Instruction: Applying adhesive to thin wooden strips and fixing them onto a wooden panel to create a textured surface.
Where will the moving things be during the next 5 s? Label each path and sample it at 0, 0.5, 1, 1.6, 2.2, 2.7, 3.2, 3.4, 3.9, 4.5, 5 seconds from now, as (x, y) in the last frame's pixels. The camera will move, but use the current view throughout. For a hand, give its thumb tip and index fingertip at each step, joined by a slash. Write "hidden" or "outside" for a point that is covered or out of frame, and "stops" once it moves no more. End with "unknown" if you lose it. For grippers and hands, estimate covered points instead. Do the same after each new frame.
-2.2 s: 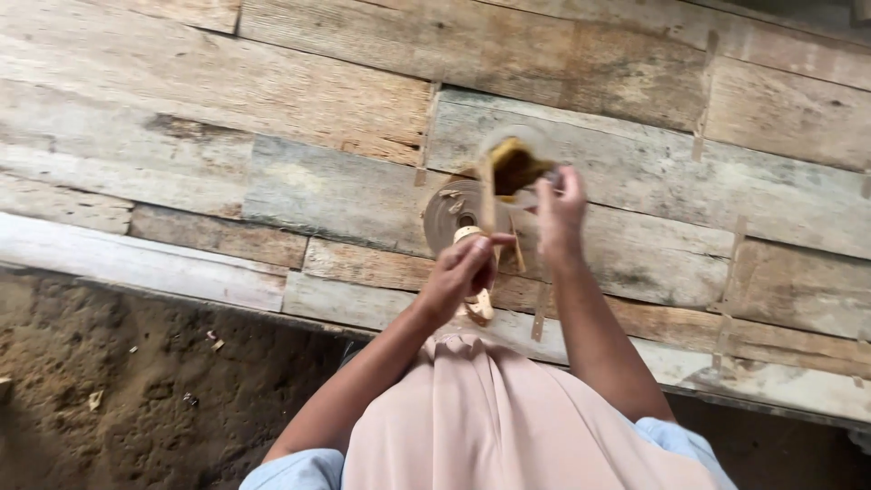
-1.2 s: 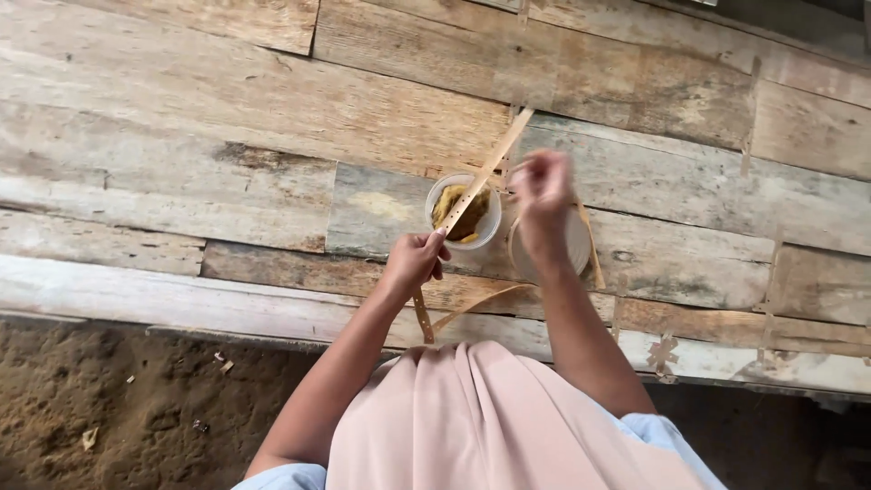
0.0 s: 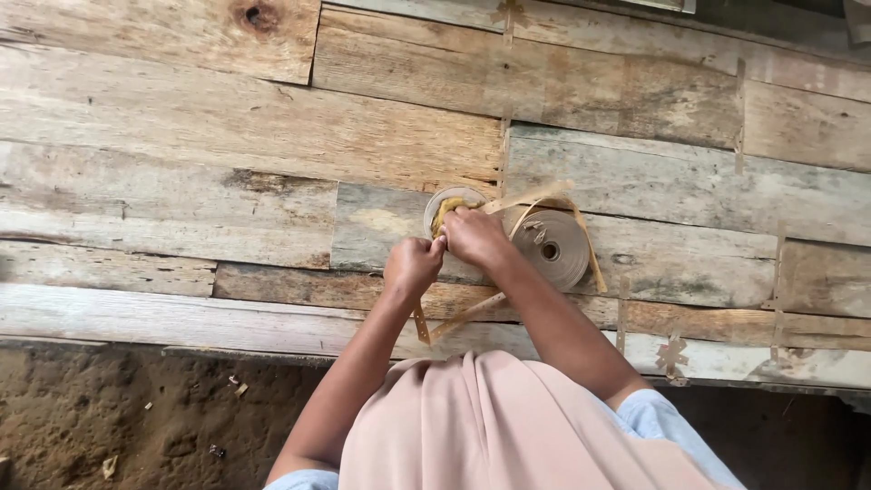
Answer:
strip of brown perforated paper tape: (438, 245) (436, 266) (400, 275) (503, 320) (496, 312) (479, 310) (445, 335) (440, 333) (431, 329) (437, 324) (436, 321)
left hand: (442, 244)/(439, 271) (433, 273)/(432, 307) (399, 282)/(420, 306) (501, 382)/(515, 399) (446, 312)/(443, 302) (438, 307)/(433, 305) (407, 334)/(415, 308) (394, 331)/(403, 306) (419, 362)/(418, 337) (387, 329)/(389, 298) (422, 354)/(423, 329)
right hand: (447, 230)/(454, 233) (458, 228)/(462, 230) (456, 200)/(464, 222) (506, 203)/(496, 207) (499, 297)/(495, 306) (474, 299)/(474, 298) (452, 333)/(453, 336) (445, 329)/(446, 334) (437, 327)/(439, 331) (444, 324)/(446, 329) (446, 320)/(449, 326)

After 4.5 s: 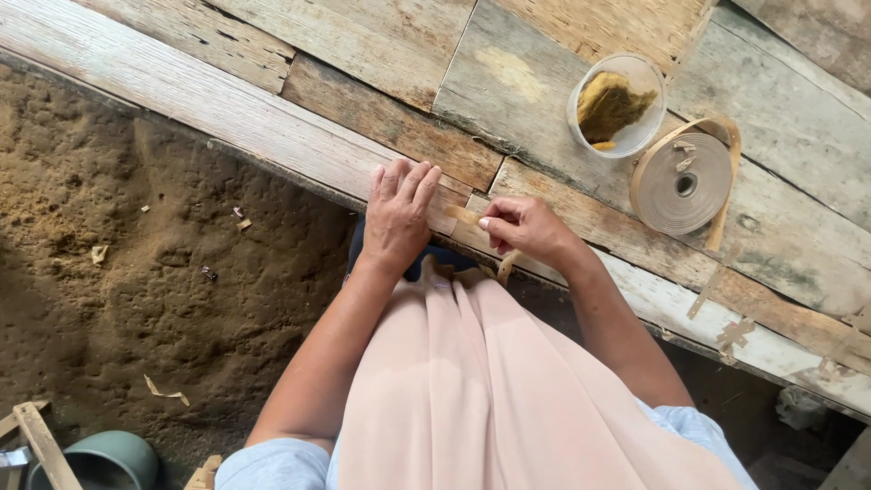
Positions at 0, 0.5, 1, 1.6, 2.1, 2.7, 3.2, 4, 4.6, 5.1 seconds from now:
strip of brown perforated paper tape: (479, 222) (477, 218) (489, 237) (501, 256) (489, 225) (467, 218) (479, 237) (513, 247) (590, 238) (617, 225)
left hand: (419, 202)/(439, 169) (449, 247)/(463, 220) (472, 245)/(468, 209) (471, 246)/(470, 212) (488, 210)/(457, 149) (447, 210)/(457, 169) (459, 244)/(473, 209) (462, 263)/(478, 225) (538, 228)/(567, 207) (540, 222)/(579, 202)
right hand: (487, 225)/(487, 231) (485, 222)/(486, 229) (477, 217)/(489, 223) (489, 187)/(489, 176) (488, 196)/(469, 182) (474, 218)/(469, 229) (473, 227)/(468, 237) (511, 214)/(506, 218) (601, 209)/(599, 198) (625, 202)/(628, 185)

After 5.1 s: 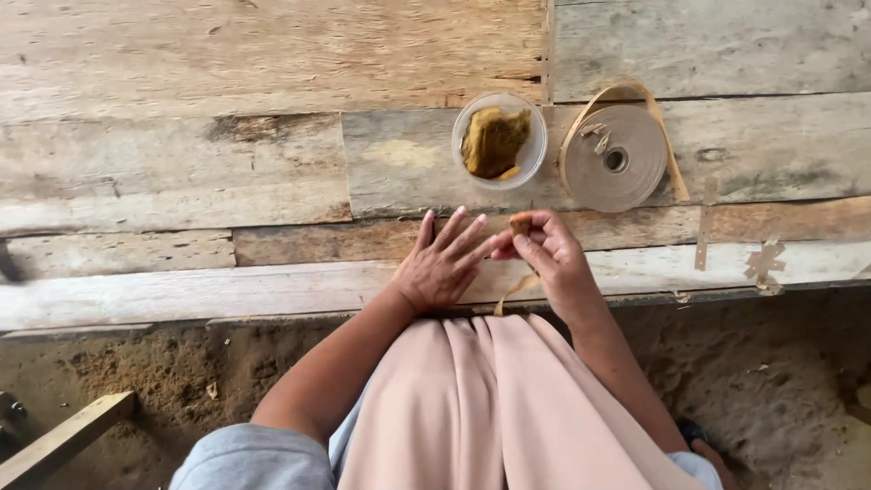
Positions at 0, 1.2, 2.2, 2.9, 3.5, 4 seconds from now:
strip of brown perforated paper tape: (525, 259) (448, 220) (467, 214) (398, 275) (413, 306) (419, 329)
left hand: (477, 269)/(498, 238) (452, 206)/(458, 222) (472, 219)/(472, 251) (405, 303)/(419, 286) (382, 284)/(402, 271) (413, 272)/(408, 266)
right hand: (520, 237)/(518, 217) (579, 112)/(621, 75) (472, 177)/(463, 177) (489, 204)/(492, 196) (410, 317)/(409, 328) (417, 339)/(407, 352)

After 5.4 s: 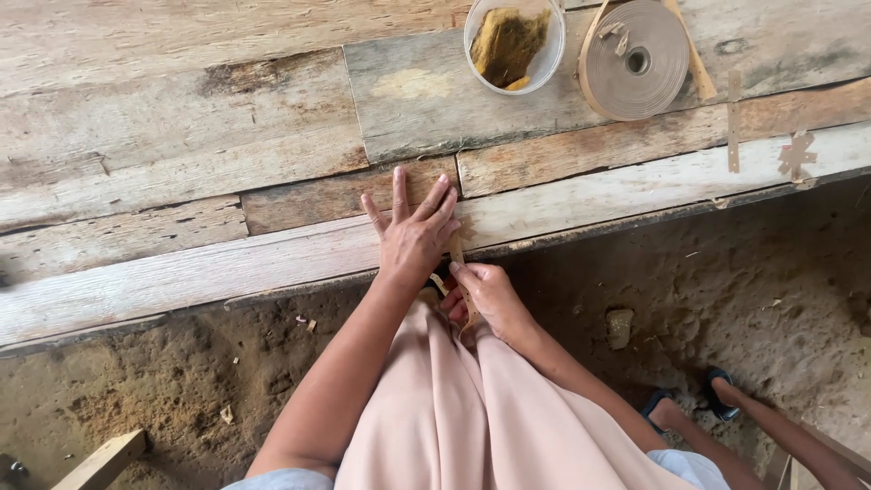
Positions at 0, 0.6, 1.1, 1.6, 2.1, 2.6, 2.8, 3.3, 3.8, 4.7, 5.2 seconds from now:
strip of brown perforated paper tape: (457, 259) (459, 263) (468, 256) (552, 181) (543, 179) (533, 196) (534, 193) (538, 181) (529, 156) (484, 97) (475, 117)
left hand: (458, 221)/(455, 191) (457, 243)/(452, 185) (457, 245)/(453, 186) (462, 244)/(441, 174) (455, 244)/(431, 168) (458, 247)/(428, 172) (455, 246)/(426, 171) (442, 228)/(434, 167) (489, 197)/(474, 124) (477, 116)/(488, 148) (480, 127)/(489, 163)
right hand: (454, 265)/(448, 285) (450, 268)/(454, 290) (475, 269)/(485, 285) (506, 182)/(538, 146) (446, 212)/(493, 151) (432, 177)/(496, 122) (433, 185)/(495, 123) (448, 238)/(485, 160) (515, 164)/(517, 115) (580, 40)/(583, 29) (526, 136)/(478, 100)

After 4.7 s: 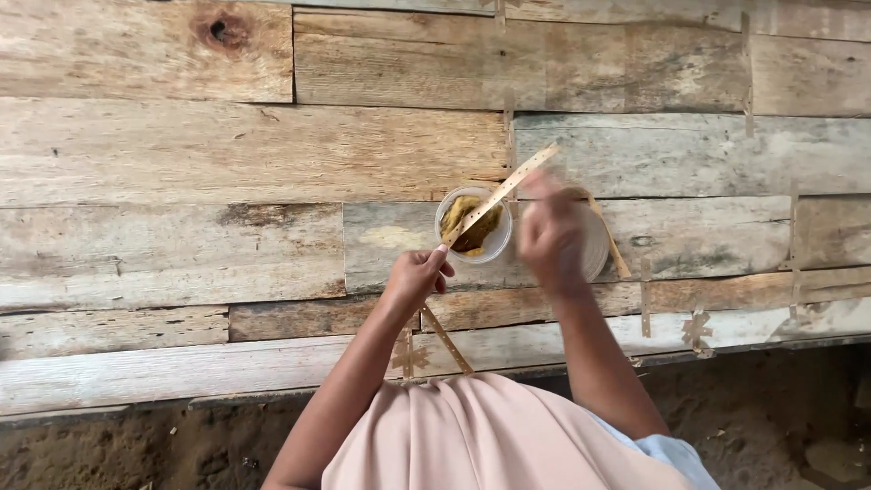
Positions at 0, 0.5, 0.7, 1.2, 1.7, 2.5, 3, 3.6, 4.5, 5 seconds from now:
strip of brown perforated paper tape: (453, 237) (445, 249) (442, 272) (423, 299) (456, 291) (440, 342) (447, 342) (445, 337) (442, 346) (445, 350)
left hand: (446, 252)/(454, 276) (447, 263)/(453, 292) (445, 293)/(445, 328) (423, 323)/(452, 338) (451, 356)/(457, 348) (438, 295)/(432, 287) (436, 265)/(432, 263) (423, 271)/(424, 257) (443, 295)/(440, 264) (443, 312)/(440, 267)
right hand: (527, 210)/(529, 202) (487, 263)/(450, 231) (483, 263)/(450, 233) (502, 251)/(463, 215) (444, 258)/(429, 273) (435, 375)/(436, 391) (448, 350)/(442, 359) (446, 351)/(442, 365) (444, 355)/(442, 373) (441, 357)/(441, 380)

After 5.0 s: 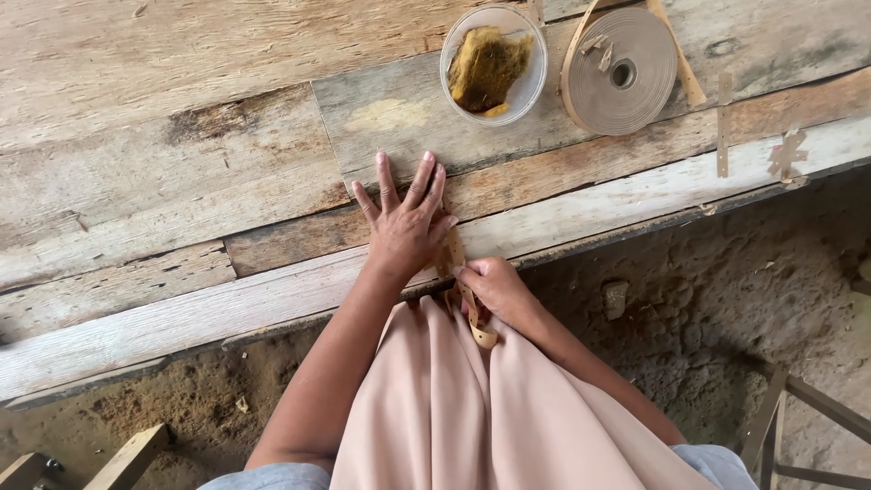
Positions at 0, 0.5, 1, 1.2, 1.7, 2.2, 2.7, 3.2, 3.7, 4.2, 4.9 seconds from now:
strip of brown perforated paper tape: (461, 265) (462, 271) (461, 310) (450, 341) (528, 204) (514, 175) (513, 180) (500, 200) (593, 217) (606, 183) (493, 161)
left hand: (454, 223)/(443, 170) (464, 240)/(442, 166) (460, 247)/(443, 165) (461, 245)/(444, 163) (460, 244)/(431, 161) (458, 250)/(428, 161) (462, 249)/(425, 157) (469, 238)/(430, 155) (511, 209)/(534, 170) (503, 188)/(526, 156) (438, 203)/(433, 180)
right hand: (458, 273)/(461, 298) (461, 270)/(463, 293) (445, 269)/(456, 291) (417, 289)/(420, 309) (448, 209)/(503, 183) (429, 177)/(501, 153) (432, 185)/(496, 146) (452, 231)/(498, 201) (562, 213)/(581, 196) (573, 196)/(585, 196) (480, 100)/(497, 105)

